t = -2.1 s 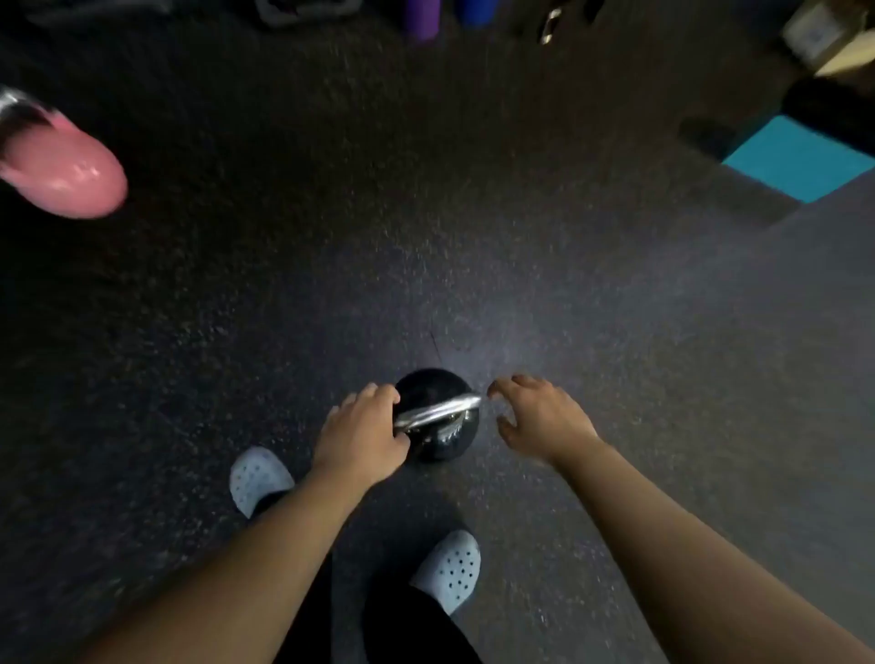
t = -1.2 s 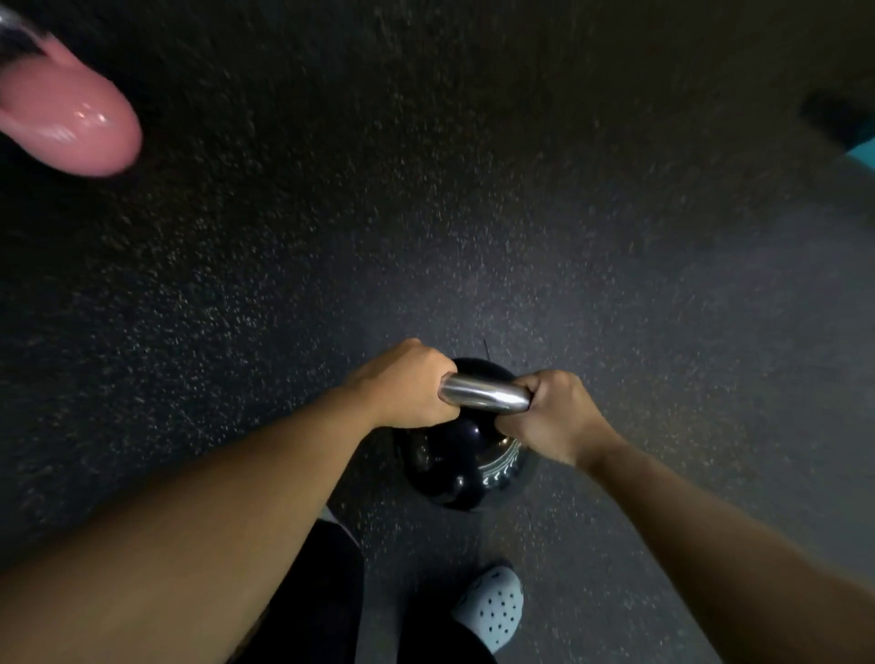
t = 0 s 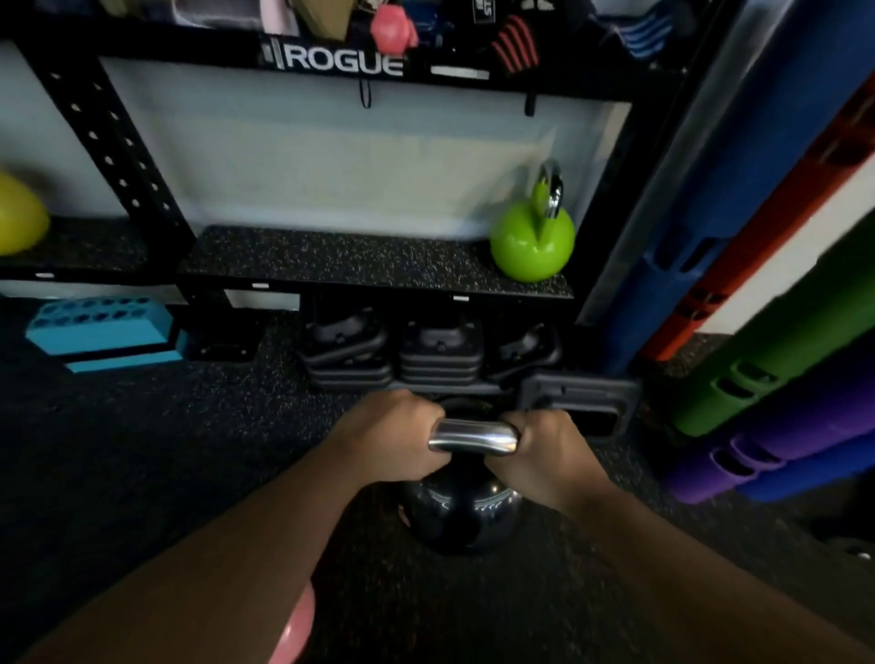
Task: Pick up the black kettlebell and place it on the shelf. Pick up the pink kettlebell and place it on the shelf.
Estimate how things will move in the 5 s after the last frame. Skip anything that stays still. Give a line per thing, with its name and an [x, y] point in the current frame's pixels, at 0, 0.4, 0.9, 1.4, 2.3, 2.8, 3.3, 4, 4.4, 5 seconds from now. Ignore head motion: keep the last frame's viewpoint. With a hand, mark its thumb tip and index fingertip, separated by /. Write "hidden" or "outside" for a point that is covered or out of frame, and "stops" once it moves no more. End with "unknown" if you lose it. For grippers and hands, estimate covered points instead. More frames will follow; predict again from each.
black kettlebell: [461, 486] [423, 310] [442, 231] [449, 230] [441, 234] stops
pink kettlebell: [293, 624] [293, 624] [293, 624] [293, 624] [293, 624] [293, 624] [260, 607] [251, 449] [264, 273] [259, 209]
left hand: [440, 439]/[415, 437] [410, 270]/[402, 265] [434, 201]/[431, 192] [439, 187]/[434, 177] [226, 333]/[222, 310] [134, 592]/[143, 562] [220, 639]/[218, 631] [213, 416]/[211, 418] [242, 241]/[242, 243] [246, 187]/[246, 182]
right hand: [493, 446]/[503, 455] [445, 271]/[446, 271] [461, 201]/[460, 191] [465, 189]/[467, 187] [278, 290]/[263, 270] [221, 504]/[207, 496] [257, 607]/[255, 592] [244, 412]/[256, 408] [268, 243]/[277, 243] [264, 182]/[256, 171]

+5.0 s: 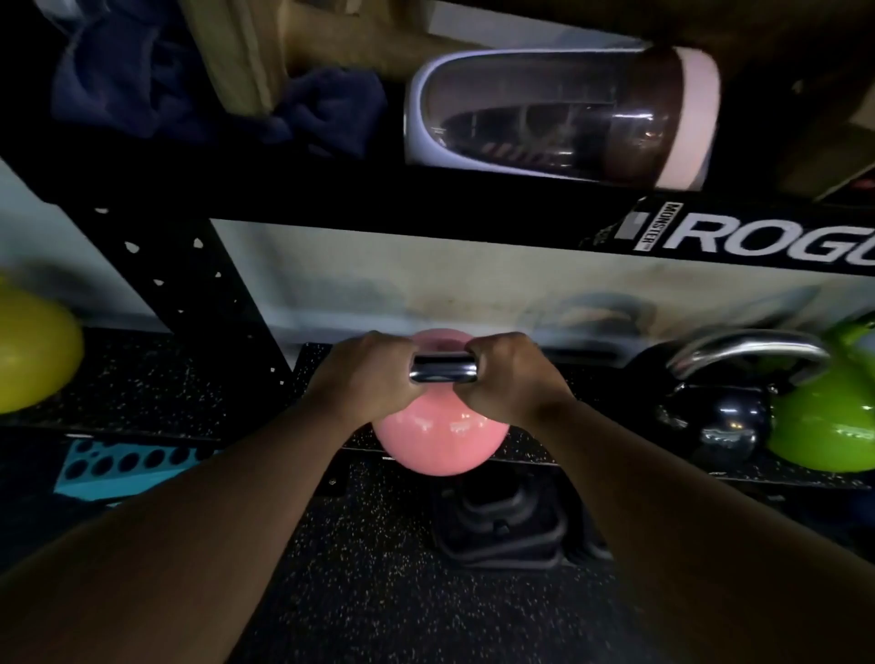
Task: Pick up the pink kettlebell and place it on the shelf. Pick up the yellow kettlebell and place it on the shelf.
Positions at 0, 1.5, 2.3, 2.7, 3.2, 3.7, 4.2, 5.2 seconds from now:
pink kettlebell: [440, 408] [442, 380] stops
yellow kettlebell: outside outside outside outside outside outside outside [89, 395]
left hand: [426, 377]/[418, 360] [200, 514]/[193, 471] unknown
right hand: [465, 379]/[448, 353] [273, 420]/[256, 405] unknown

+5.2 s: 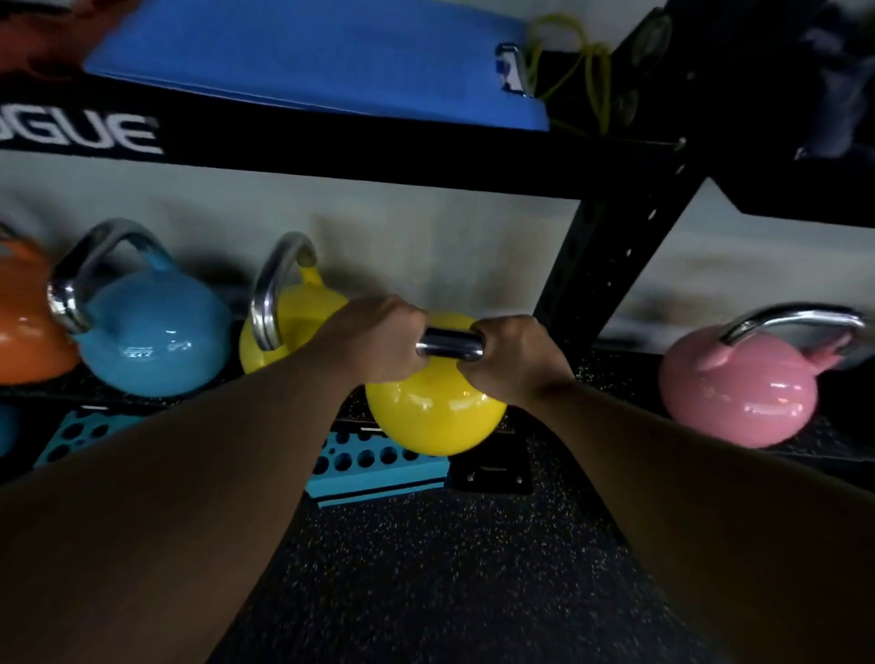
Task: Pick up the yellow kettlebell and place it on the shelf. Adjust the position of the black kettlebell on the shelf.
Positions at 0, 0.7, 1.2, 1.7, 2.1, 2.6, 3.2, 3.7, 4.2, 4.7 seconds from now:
yellow kettlebell: [436, 387] [441, 356] stops
left hand: [420, 352]/[414, 342] [431, 295]/[421, 284] [428, 295]/[416, 277] [438, 316]/[448, 265] [554, 376]/[564, 360] outside outside outside outside outside
right hand: [470, 355]/[473, 354] [470, 293]/[464, 289] [475, 298]/[470, 281] [494, 332]/[494, 280] [654, 400]/[638, 376] outside outside outside outside outside

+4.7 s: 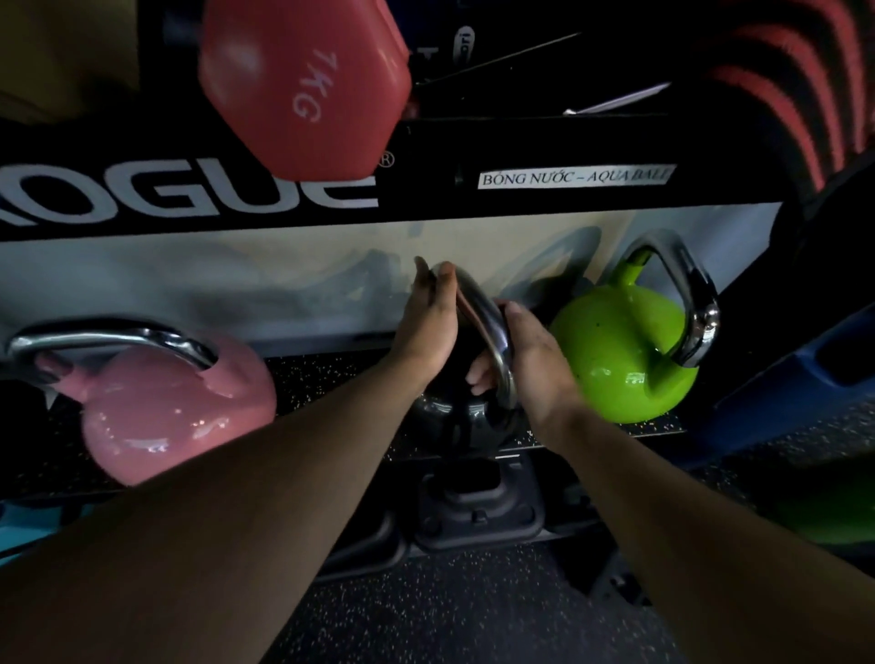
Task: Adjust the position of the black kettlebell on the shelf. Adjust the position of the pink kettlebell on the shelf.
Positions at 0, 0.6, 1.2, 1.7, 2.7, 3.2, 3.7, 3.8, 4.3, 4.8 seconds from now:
black kettlebell: [462, 393] [446, 391] [446, 395] [447, 370] stops
pink kettlebell: [178, 407] [178, 407] [178, 407] [178, 407] [175, 413] [151, 411] [150, 404] [155, 406] [159, 405] [148, 402]
left hand: [448, 265]/[422, 252] [450, 257]/[453, 263] [447, 256]/[449, 264] [377, 317]/[364, 291] [40, 300]/[40, 304] [4, 288]/[70, 285] [23, 270]/[99, 279] [22, 271]/[99, 280] [35, 275]/[113, 294] [10, 302]/[62, 298]
right hand: [515, 303]/[482, 309] [490, 313]/[472, 291] [480, 316]/[470, 297] [482, 319]/[482, 297] [45, 324]/[70, 351] [23, 330]/[33, 302] [12, 336]/[45, 303] [18, 336]/[48, 302] [18, 342]/[57, 308] [19, 339]/[60, 304]

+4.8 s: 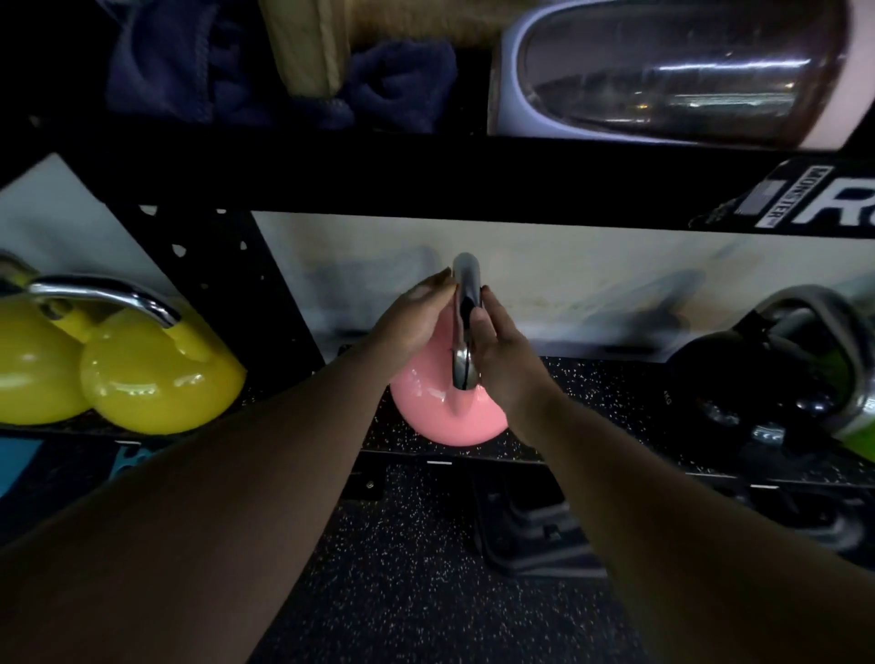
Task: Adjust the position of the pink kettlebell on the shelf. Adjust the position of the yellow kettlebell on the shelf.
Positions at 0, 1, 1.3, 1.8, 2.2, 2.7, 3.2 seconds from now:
yellow kettlebell: [161, 372] [161, 372] [159, 365] [182, 370] stops
left hand: [457, 279]/[462, 280] [52, 344]/[73, 326] outside/[4, 289] [49, 268]/[52, 268] [71, 261]/[87, 253] [102, 252]/[138, 249] [109, 243]/[149, 250]
right hand: [473, 311]/[478, 286] [83, 348]/[87, 333] [76, 292]/[126, 275] [87, 281]/[129, 300] [88, 282]/[107, 286] [73, 299]/[104, 280] [61, 301]/[102, 277]

